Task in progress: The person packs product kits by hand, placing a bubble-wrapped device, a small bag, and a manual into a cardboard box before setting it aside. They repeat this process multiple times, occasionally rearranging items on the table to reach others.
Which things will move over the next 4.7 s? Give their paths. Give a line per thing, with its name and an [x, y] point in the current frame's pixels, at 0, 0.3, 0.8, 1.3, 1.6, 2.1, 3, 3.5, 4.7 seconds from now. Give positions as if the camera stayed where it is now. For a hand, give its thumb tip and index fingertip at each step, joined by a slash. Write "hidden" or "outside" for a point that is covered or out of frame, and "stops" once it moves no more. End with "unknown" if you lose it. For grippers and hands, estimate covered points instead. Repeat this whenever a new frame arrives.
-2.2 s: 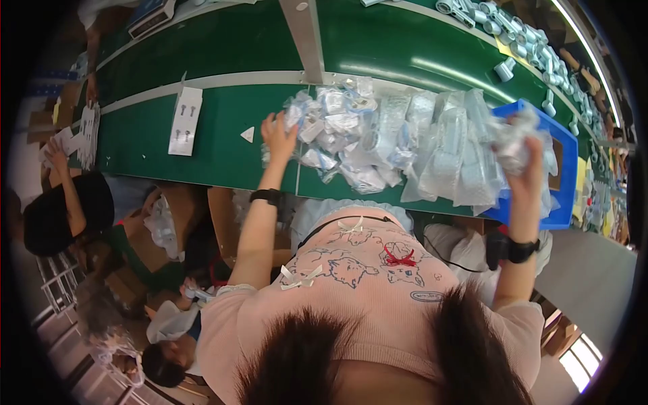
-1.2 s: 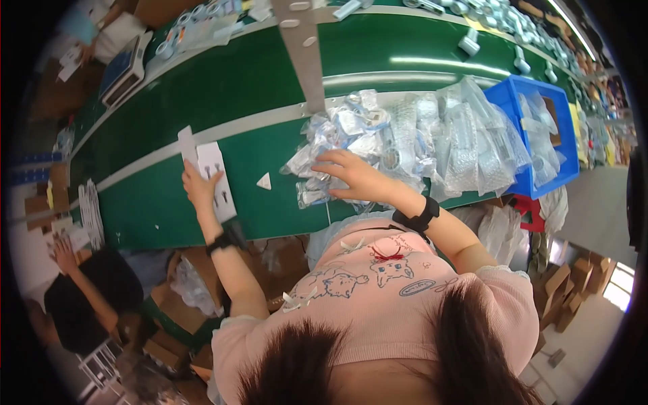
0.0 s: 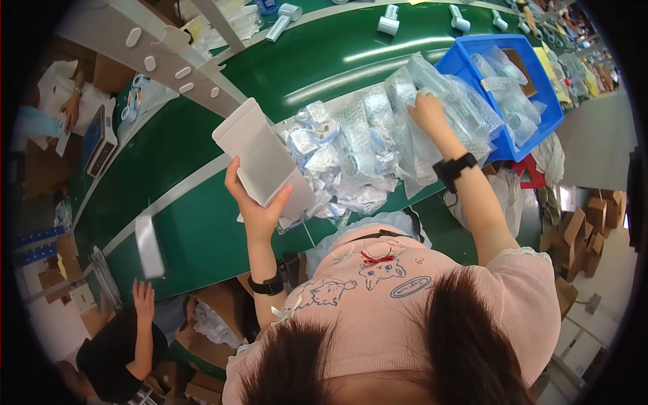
white cardboard box: [265, 167] [272, 167] [289, 151] [278, 169] [226, 176] [213, 155] [216, 168] [216, 163] [232, 174]
bubble-wrapped device: [433, 127] [423, 126] [414, 100] [274, 137] [244, 162] [214, 166] [228, 162] hidden [237, 176]
small bag with cable: hidden hidden hidden hidden hidden [319, 120] [263, 144] [215, 170] [251, 174]
left hand: [291, 187]/[237, 157] [297, 186]/[243, 161] [315, 170]/[272, 149] [317, 166]/[268, 169] [270, 179]/[211, 192] [241, 166]/[199, 167] [229, 178]/[216, 167] [223, 171]/[216, 167] [213, 183]/[200, 180]
right hand: [409, 109]/[419, 99] [398, 117]/[408, 103] [457, 62]/[448, 45] [276, 147]/[269, 117] [276, 165]/[256, 139] [325, 112]/[319, 104] [274, 134]/[255, 133] [234, 158]/[218, 159] [257, 189]/[239, 142]

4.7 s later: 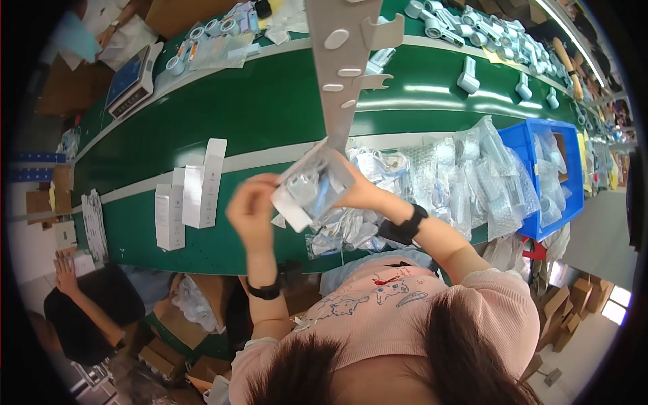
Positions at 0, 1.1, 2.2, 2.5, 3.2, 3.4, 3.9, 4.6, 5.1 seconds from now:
white cardboard box: [312, 188] [398, 75] [267, 96] stops
white cardboard box: [202, 192] [262, 236] [349, 203] [362, 185] [340, 179] [360, 175] [357, 189] [358, 198] [353, 201]
bubble-wrapped device: hidden [409, 194] [407, 187] [416, 185] [398, 172] [405, 163] [357, 191] [354, 196] [346, 197]
small bag with cable: [324, 190] [383, 55] hidden hidden hidden hidden hidden hidden hidden
small bag with cable: hidden hidden hidden hidden hidden hidden [394, 162] [399, 180] [355, 212]
left hand: [280, 187]/[263, 178] [258, 222]/[243, 204] [351, 227]/[326, 173] [362, 214]/[343, 170] [371, 201]/[325, 187] [382, 195]/[340, 182] [370, 207]/[333, 194] [345, 198]/[336, 191] [333, 195]/[321, 194]
right hand: [323, 207]/[317, 151] [373, 69]/[399, 40] [394, 167]/[407, 151] [410, 174]/[429, 144] [383, 163]/[420, 142] [395, 149]/[425, 132] [404, 147]/[401, 131] [400, 172]/[403, 159] [367, 217]/[361, 175]

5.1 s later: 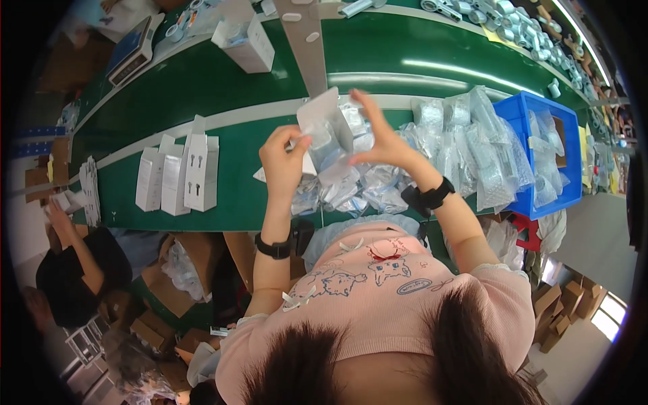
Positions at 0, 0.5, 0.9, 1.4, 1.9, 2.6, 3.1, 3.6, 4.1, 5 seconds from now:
white cardboard box: [326, 140] [395, 16] [209, 53] stops
white cardboard box: [201, 171] [194, 180] [245, 180] [225, 180] [231, 151] [362, 147] [351, 134] [373, 125] [343, 118] [352, 114]
bubble-wrapped device: hidden hidden [480, 126] [483, 122] [496, 96] [398, 149] [390, 90] [369, 84] [333, 118] [343, 117]
small bag with cable: [329, 154] [401, 9] [379, 1] [379, 1] hidden hidden hidden hidden hidden hidden
small bag with cable: hidden hidden hidden hidden hidden hidden hidden hidden [419, 145] [350, 135]
left hand: [311, 141]/[300, 139] [209, 160]/[181, 148] [255, 165]/[229, 145] [229, 166]/[217, 146] [246, 164]/[191, 145] [357, 168]/[344, 119] [366, 148]/[326, 122] [382, 130]/[344, 114] [339, 142]/[318, 116] [317, 124]/[304, 115]
right hand: [346, 166]/[340, 122] [391, 42]/[413, 15] [391, 50]/[410, 23] [485, 115]/[474, 115] [496, 106]/[494, 87] [401, 163]/[383, 125] [377, 94]/[426, 84] [368, 100]/[389, 81] [420, 144]/[420, 130] [349, 150]/[348, 100]

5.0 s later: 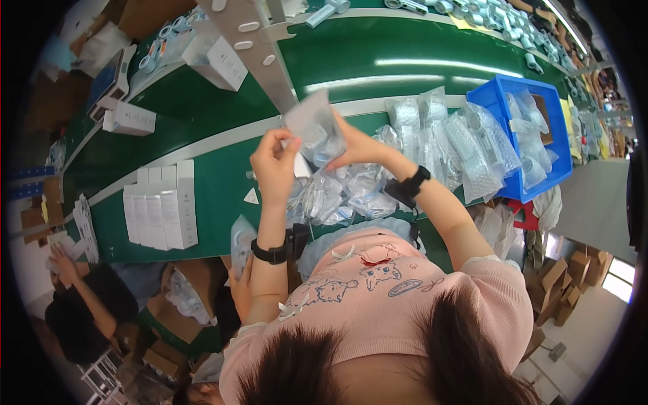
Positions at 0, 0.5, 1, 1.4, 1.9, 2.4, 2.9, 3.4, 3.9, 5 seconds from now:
white cardboard box: [316, 137] [374, 22] [309, 52] stops
white cardboard box: [180, 213] [183, 213] [204, 211] [204, 212] [209, 214] [326, 144] [330, 135] [331, 139] [318, 141] [332, 43]
white cardboard box: [160, 216] [160, 216] [160, 216] [160, 216] [160, 216] [160, 216] [160, 216] [160, 216] [160, 216] [252, 209]
bubble-wrapped device: [242, 243] [242, 243] [242, 243] [244, 213] [289, 166] [357, 100] [330, 143] [328, 145] [314, 141] hidden
bubble-wrapped device: hidden hidden hidden hidden hidden hidden hidden hidden [441, 147] [436, 165]
small bag with cable: [326, 150] [384, 21] hidden hidden hidden hidden hidden hidden hidden hidden
small bag with cable: hidden [355, 114] [355, 114] [355, 114] [355, 114] [357, 113] [359, 113] [355, 132] [324, 158] hidden
left hand: [291, 144]/[278, 137] [194, 195]/[178, 175] [199, 203]/[178, 191] [202, 201]/[192, 189] [221, 234]/[183, 199] [348, 166]/[304, 150] [342, 164]/[312, 149] [318, 148]/[307, 139] [291, 140]/[285, 141] [245, 196]/[224, 178]
right hand: [327, 164]/[319, 115] [373, 41]/[390, 21] [367, 92]/[363, 73] [248, 224]/[236, 224] [301, 179]/[278, 126] [362, 117]/[388, 90] [360, 105]/[357, 93] [373, 136]/[362, 120] [336, 166]/[327, 123] [424, 165]/[437, 148]

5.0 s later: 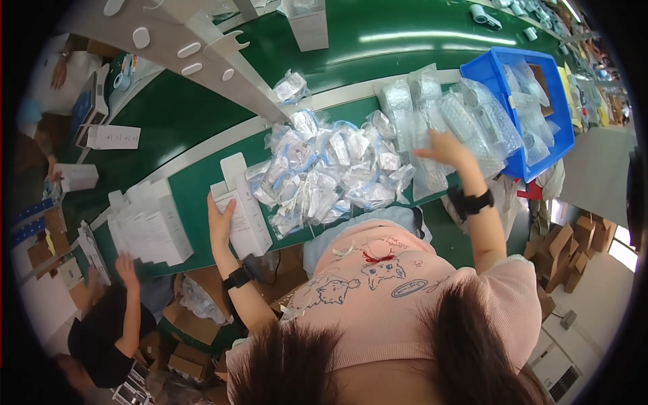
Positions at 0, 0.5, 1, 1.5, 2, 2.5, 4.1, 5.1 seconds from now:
white cardboard box: [242, 216] [270, 204] [288, 186] [261, 166] [265, 169] [264, 161] [160, 89] [160, 89]
white cardboard box: [170, 231] [170, 231] [170, 231] [170, 231] [170, 231] [170, 231] [233, 216] [305, 153]
bubble-wrapped device: [433, 147] [456, 134] [299, 124] [288, 159] [283, 155] hidden hidden hidden
bubble-wrapped device: [398, 111] [398, 111] [398, 111] [398, 111] [398, 111] [398, 111] [402, 118] [415, 97]
small bag with cable: [291, 87] [291, 87] [291, 87] [246, 109] [333, 77] [287, 169] hidden hidden
left hand: [233, 202]/[210, 186] [284, 206]/[250, 169] [326, 169]/[279, 170] [301, 184]/[265, 177] [275, 172]/[265, 169] [266, 165]/[257, 167] [225, 208]/[201, 187] [316, 171]/[282, 138]
right hand: [420, 150]/[433, 129] [456, 142]/[468, 110] [313, 133]/[314, 105] [260, 91]/[247, 89] [330, 82]/[326, 69] [306, 194]/[291, 182] [404, 127]/[388, 128] [405, 105]/[404, 58]

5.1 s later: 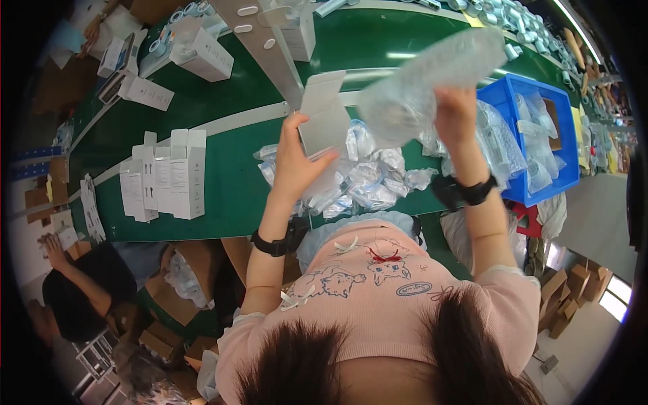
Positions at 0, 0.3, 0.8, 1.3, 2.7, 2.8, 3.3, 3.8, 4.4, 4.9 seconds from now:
white cardboard box: [324, 132] [316, 119] [311, 122] [296, 116] [301, 29] stops
white cardboard box: [187, 180] [187, 180] [187, 180] [187, 180] [233, 170] [249, 165] [327, 129] [311, 117] [303, 123] [305, 121]
bubble-wrapped device: [430, 86] [347, 83] [311, 124] hidden hidden hidden hidden hidden hidden hidden
bubble-wrapped device: hidden [419, 46] [419, 46] [419, 46] [390, 54] [382, 53] [359, 76] [318, 116] [302, 122] [304, 114]
small bag with cable: hidden hidden [392, 126] [302, 131] hidden hidden hidden hidden hidden hidden
small bag with cable: hidden hidden hidden hidden hidden hidden hidden [392, 147] [364, 113] [311, 129]
left hand: [330, 154]/[305, 116] [348, 142]/[301, 123] [319, 147]/[295, 129] [286, 133]/[278, 132] [236, 182]/[209, 153] [251, 187]/[224, 146] [348, 147]/[307, 121] [331, 142]/[292, 131] [299, 135]/[292, 131] [294, 130]/[288, 128]
right hand: [421, 101]/[426, 63] [347, 92]/[364, 58] [391, 124]/[396, 113] [317, 149]/[304, 136] [380, 37]/[397, 22] [379, 33]/[392, 23] [367, 66]/[413, 57] [362, 117]/[363, 104] [371, 122]/[372, 110] [326, 145]/[306, 123]

